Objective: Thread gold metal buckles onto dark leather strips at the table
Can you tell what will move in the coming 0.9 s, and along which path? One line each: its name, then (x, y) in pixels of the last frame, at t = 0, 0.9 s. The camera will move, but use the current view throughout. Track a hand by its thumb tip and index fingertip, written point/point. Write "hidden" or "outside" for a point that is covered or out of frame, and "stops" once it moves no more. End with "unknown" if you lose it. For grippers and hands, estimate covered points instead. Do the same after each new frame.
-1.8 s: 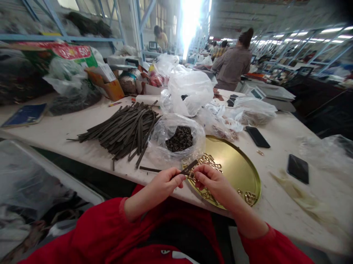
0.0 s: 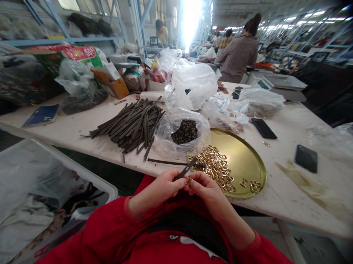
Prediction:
right hand: (189, 180)/(189, 181) (190, 189)/(181, 178)

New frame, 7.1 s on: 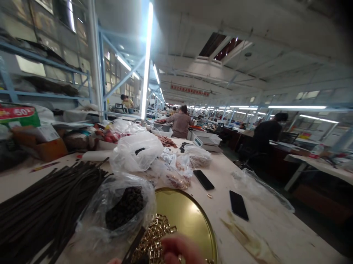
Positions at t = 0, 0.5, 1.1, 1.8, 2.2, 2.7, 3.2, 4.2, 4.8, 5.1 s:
right hand: (166, 253)/(163, 239) outside outside outside outside outside outside outside outside outside

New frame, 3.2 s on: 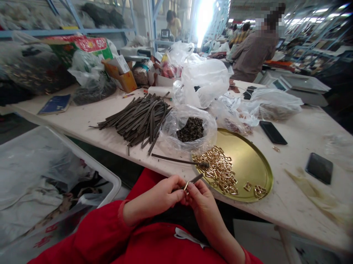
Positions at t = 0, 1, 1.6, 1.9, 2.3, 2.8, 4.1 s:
dark leather strip: (191, 183) (186, 188) (185, 197) (194, 206) (194, 205) (188, 196) (191, 193)
gold metal buckle: (186, 188) (185, 190) (186, 197) (190, 205) (192, 204) (190, 196) (194, 192)
left hand: (188, 193)/(188, 193) (184, 189)/(182, 193) (187, 201)/(185, 201) (195, 206)/(189, 207) (194, 205)/(188, 206) (192, 201)/(191, 204) (191, 198)/(199, 190)
right hand: (188, 184)/(187, 186) (199, 195)/(191, 191) (190, 207)/(188, 207) (203, 216)/(194, 214) (196, 201)/(200, 209) (192, 196)/(196, 192) (192, 187)/(192, 180)

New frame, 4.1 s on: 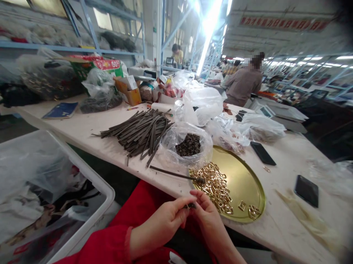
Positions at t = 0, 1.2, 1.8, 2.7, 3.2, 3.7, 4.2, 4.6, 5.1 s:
dark leather strip: (189, 206) (183, 170) (184, 178) (183, 192) (183, 207) (184, 212) (184, 213) (181, 217) (183, 214)
gold metal buckle: (192, 205) (185, 168) (188, 176) (193, 187) (196, 202) (190, 209) (193, 209) (190, 214) (195, 214)
left hand: (190, 210)/(197, 204) (183, 168)/(182, 172) (180, 180)/(185, 170) (184, 198)/(191, 186) (185, 211)/(185, 200) (186, 215)/(187, 203) (184, 216)/(178, 226) (182, 222)/(177, 231) (183, 219)/(179, 227)
right hand: (191, 200)/(191, 193) (185, 167)/(185, 168) (191, 174)/(186, 176) (189, 186)/(188, 184) (189, 203)/(188, 203) (192, 209)/(184, 208) (189, 212)/(188, 197) (194, 215)/(188, 206) (186, 217)/(185, 211)

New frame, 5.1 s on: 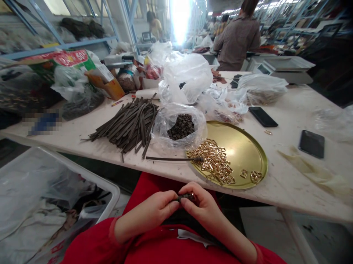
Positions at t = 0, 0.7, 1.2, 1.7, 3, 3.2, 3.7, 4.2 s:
dark leather strip: (180, 197) (181, 183) (180, 198) hidden (164, 155) stops
gold metal buckle: (191, 196) (185, 181) (183, 199) hidden hidden hidden hidden hidden
dark leather strip: hidden hidden hidden hidden (172, 156) (174, 175) (161, 166) (161, 165)
left hand: (179, 203)/(177, 211) (174, 183)/(173, 191) (171, 200)/(169, 210) (173, 202)/(174, 213) (148, 174)/(156, 167) (157, 194)/(164, 182) (165, 162)/(170, 163) (165, 159)/(171, 156)
right hand: (181, 201)/(181, 195) (185, 178)/(181, 181) (181, 198)/(182, 198) (175, 205)/(170, 198) (193, 153)/(187, 151) (188, 160)/(186, 162) (183, 129)/(182, 127) (179, 129)/(180, 129)

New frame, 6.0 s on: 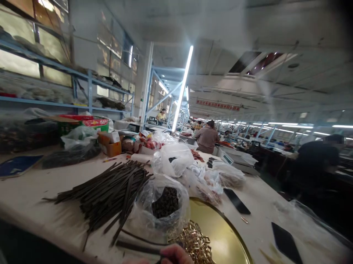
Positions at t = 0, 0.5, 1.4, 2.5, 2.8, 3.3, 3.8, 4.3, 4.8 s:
dark leather strip: (160, 261) outside (168, 253) outside (157, 263) outside outside outside outside
small dark leather loop: hidden hidden (172, 248) (163, 259) (161, 258) hidden hidden hidden hidden
gold metal buckle: hidden hidden (199, 221) outside outside outside outside outside outside

